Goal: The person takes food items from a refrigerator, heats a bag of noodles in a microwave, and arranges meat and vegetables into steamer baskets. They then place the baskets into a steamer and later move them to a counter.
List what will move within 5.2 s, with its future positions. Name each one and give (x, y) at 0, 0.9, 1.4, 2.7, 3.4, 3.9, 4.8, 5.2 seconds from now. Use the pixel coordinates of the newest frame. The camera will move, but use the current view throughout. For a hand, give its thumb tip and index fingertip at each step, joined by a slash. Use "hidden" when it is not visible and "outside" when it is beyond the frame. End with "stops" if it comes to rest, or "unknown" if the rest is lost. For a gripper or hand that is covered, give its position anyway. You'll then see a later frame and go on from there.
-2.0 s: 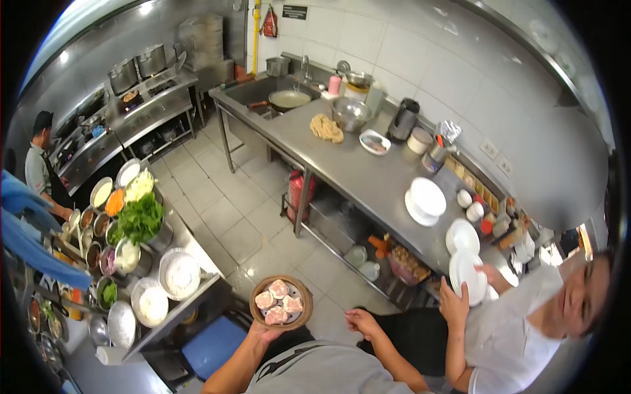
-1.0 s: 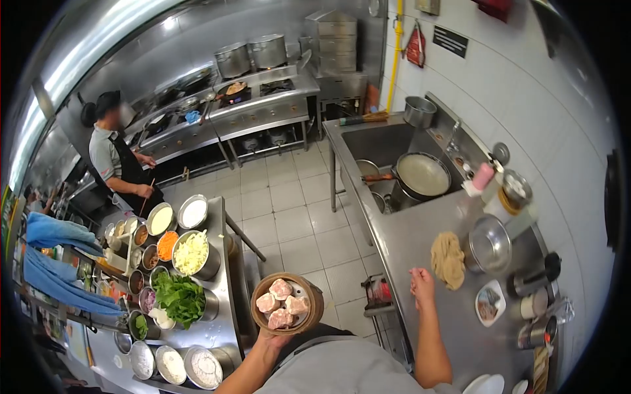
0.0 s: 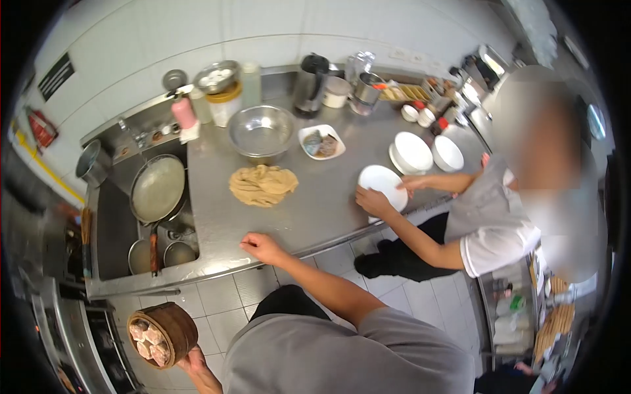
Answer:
bamboo basket of four pink dumplings: (151, 341) (193, 369) (172, 389) (72, 341) (45, 313) (58, 310) (45, 295) (24, 260)
bamboo basket of three white dumplings: (181, 330) (205, 341) (165, 366) (66, 329) (41, 302) (50, 290) (41, 285) (31, 263)
left hand: (168, 342)/(168, 329) (195, 369)/(194, 360) (169, 392)/(165, 381) (69, 345)/(68, 335) (43, 315)/(43, 308) (55, 317)/(56, 310) (43, 298)/(44, 295) (28, 276)/(31, 265)
right hand: (242, 243)/(245, 245) (225, 239)/(233, 249) (171, 183)/(173, 181) (144, 129)/(148, 130) (41, 172)/(42, 181) (23, 245)/(21, 241) (33, 239)/(33, 238) (20, 250)/(22, 248)

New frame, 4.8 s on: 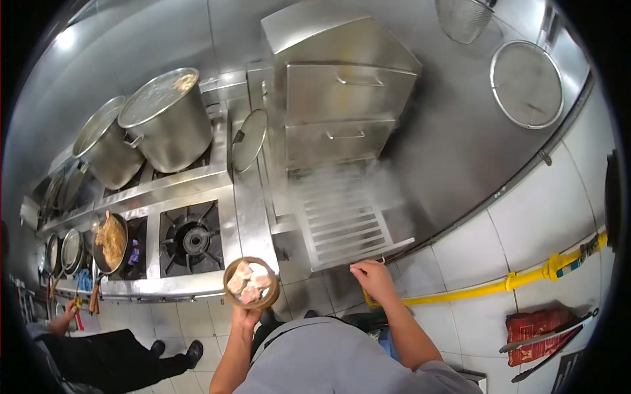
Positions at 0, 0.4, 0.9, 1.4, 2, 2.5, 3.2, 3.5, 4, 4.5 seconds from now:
bamboo basket of four pink dumplings: (249, 282) (300, 237) (361, 215) (358, 235) (358, 235) hidden hidden hidden hidden hidden
bamboo basket of three white dumplings: (268, 298) (301, 262) (311, 236) (323, 216) (323, 216) hidden hidden hidden hidden hidden
steel steamer drawer with handle: (363, 256) (365, 257) (365, 257) (365, 257) (352, 212) (332, 169) hidden hidden hidden hidden
steel steamer drawer with handle: (339, 142) (339, 142) (339, 142) (339, 142) (339, 142) (339, 142) (365, 192) (384, 233) (389, 254) (388, 254)
bamboo basket of four siomai: hidden hidden hidden hidden hidden hidden (318, 163) (318, 163) (318, 163) (337, 174)
left hand: (241, 283)/(247, 275) (268, 234)/(292, 230) (286, 227)/(301, 226) (285, 216)/(289, 216) (245, 287)/(250, 287) (220, 306)/(223, 307) (232, 283)/(236, 281) (248, 273)/(253, 272) (271, 265)/(277, 262) (320, 179)/(298, 172)
right hand: (353, 269)/(353, 263) (319, 224)/(321, 213) (377, 205)/(374, 198) (393, 225)/(397, 223) (355, 220)/(351, 223) (339, 167)/(334, 173) (388, 192)/(379, 192) (406, 239)/(398, 239) (411, 260)/(403, 260) (408, 259)/(399, 259)

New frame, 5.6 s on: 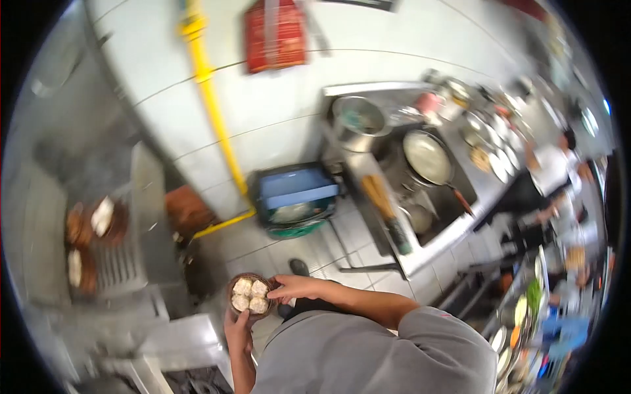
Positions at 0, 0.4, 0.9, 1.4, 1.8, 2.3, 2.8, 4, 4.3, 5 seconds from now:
bamboo basket of four siomai: (250, 295) (426, 220) (484, 192) (488, 187) (492, 183) (496, 178) stops
bamboo basket of white har gow dumplings: (107, 219) (107, 219) (107, 219) (107, 219) (107, 219) (104, 226) (172, 156) (487, 163) stops
left hand: (247, 309)/(237, 297) (331, 262)/(327, 243) (290, 261)/(282, 259) (284, 267)/(276, 258) (115, 266)/(105, 262) (120, 235)/(109, 229) (163, 223)/(158, 200) (309, 225)/(302, 202) (309, 238)/(301, 217) (96, 277)/(90, 280)
right hand: (268, 293)/(267, 285) (428, 235)/(419, 231) (488, 196)/(481, 200) (494, 173)/(490, 172) (480, 168)/(470, 169) (472, 160)/(465, 154) (394, 167)/(370, 148) (489, 183)/(485, 184) (489, 169)/(483, 166) (451, 154)/(440, 151)

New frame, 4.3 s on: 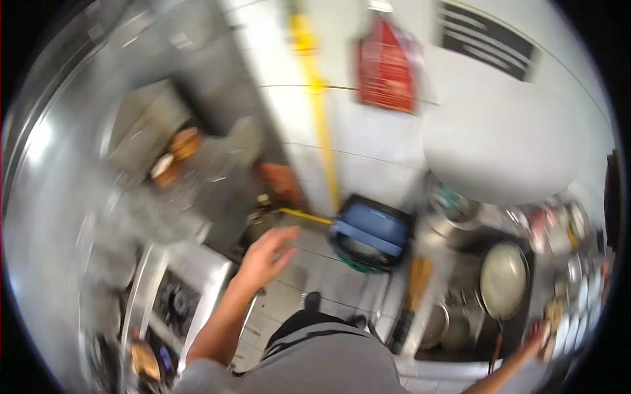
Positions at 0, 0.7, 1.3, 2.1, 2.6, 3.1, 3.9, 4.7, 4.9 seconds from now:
bamboo basket of four siomai: (166, 169) (164, 168) (185, 182) (292, 265) (447, 320) (549, 322) hidden hidden hidden
bamboo basket of chicken feet: (185, 143) (185, 143) (185, 143) (185, 143) (185, 143) (185, 143) (185, 143) (183, 151) (184, 164)
left hand: (292, 249)/(293, 229) (173, 175)/(168, 173) (168, 188)/(166, 193) (272, 269)/(274, 258) (416, 294)/(424, 280) (336, 269)/(334, 267) (275, 287)/(282, 278) (186, 161)/(179, 153) (183, 176)/(178, 169)
right hand: (545, 327)/(544, 319) (490, 279)/(483, 268) (472, 271)/(468, 263) (347, 269)/(344, 256) (462, 332)/(462, 327) (549, 331)/(545, 332) (514, 331)/(517, 326) (449, 297)/(444, 296) (449, 291)/(449, 285)

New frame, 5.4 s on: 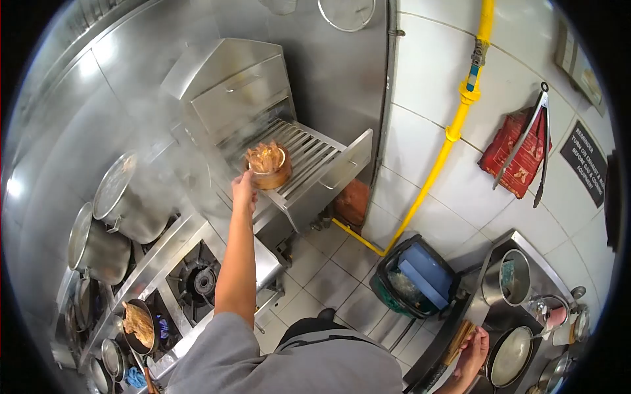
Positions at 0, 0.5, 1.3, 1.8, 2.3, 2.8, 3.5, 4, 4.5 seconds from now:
steel steamer drawer with handle: (330, 181) (330, 181) (330, 181) (330, 181) (330, 181) (330, 181) (330, 181) (297, 148) (260, 120)
bamboo basket of chicken feet: (267, 164) (253, 185) (377, 295) (486, 361) outside outside outside stops
left hand: (251, 168)/(250, 173) (235, 189)/(243, 192) (356, 297)/(360, 287) (466, 336)/(473, 327) (417, 285)/(414, 278) (392, 272)/(381, 264) (359, 187)/(360, 187) (309, 138)/(323, 134) (269, 114)/(280, 114)
right hand: (480, 331)/(479, 326) (439, 320)/(436, 315) (398, 312)/(398, 300) (483, 379)/(481, 374) outside outside outside (483, 377)/(484, 372) (438, 393)/(438, 390)

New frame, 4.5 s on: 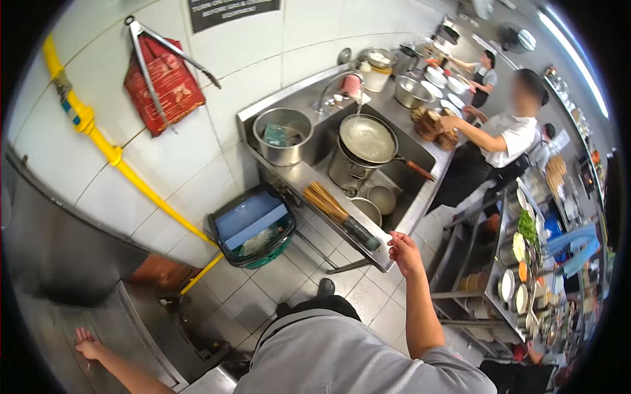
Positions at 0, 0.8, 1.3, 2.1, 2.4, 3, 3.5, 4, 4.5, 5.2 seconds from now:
steel steamer drawer with handle: (84, 353) (144, 387) (144, 387) hidden hidden hidden hidden hidden hidden hidden
bamboo basket of white har gow dumplings: (426, 129) (426, 129) (426, 129) (426, 129) (426, 129) (426, 129) (430, 122) (447, 127) (452, 90) (456, 99)
left hand: (77, 340)/(77, 327) (385, 231)/(381, 230) (392, 163)/(388, 162) (362, 155)/(356, 154) (377, 145)/(370, 142) (417, 121)/(407, 121) (423, 116)/(419, 117) (444, 115)/(442, 113) (432, 99)/(429, 101) (443, 139)/(434, 139)
right hand: (396, 234)/(392, 232) (433, 305)/(432, 306) (441, 233)/(436, 232) (441, 184)/(436, 184) (443, 165)/(438, 163) (455, 174)/(449, 174) (460, 143)/(454, 142) (450, 116)/(441, 116) (460, 92)/(456, 90) (462, 96)/(460, 99)

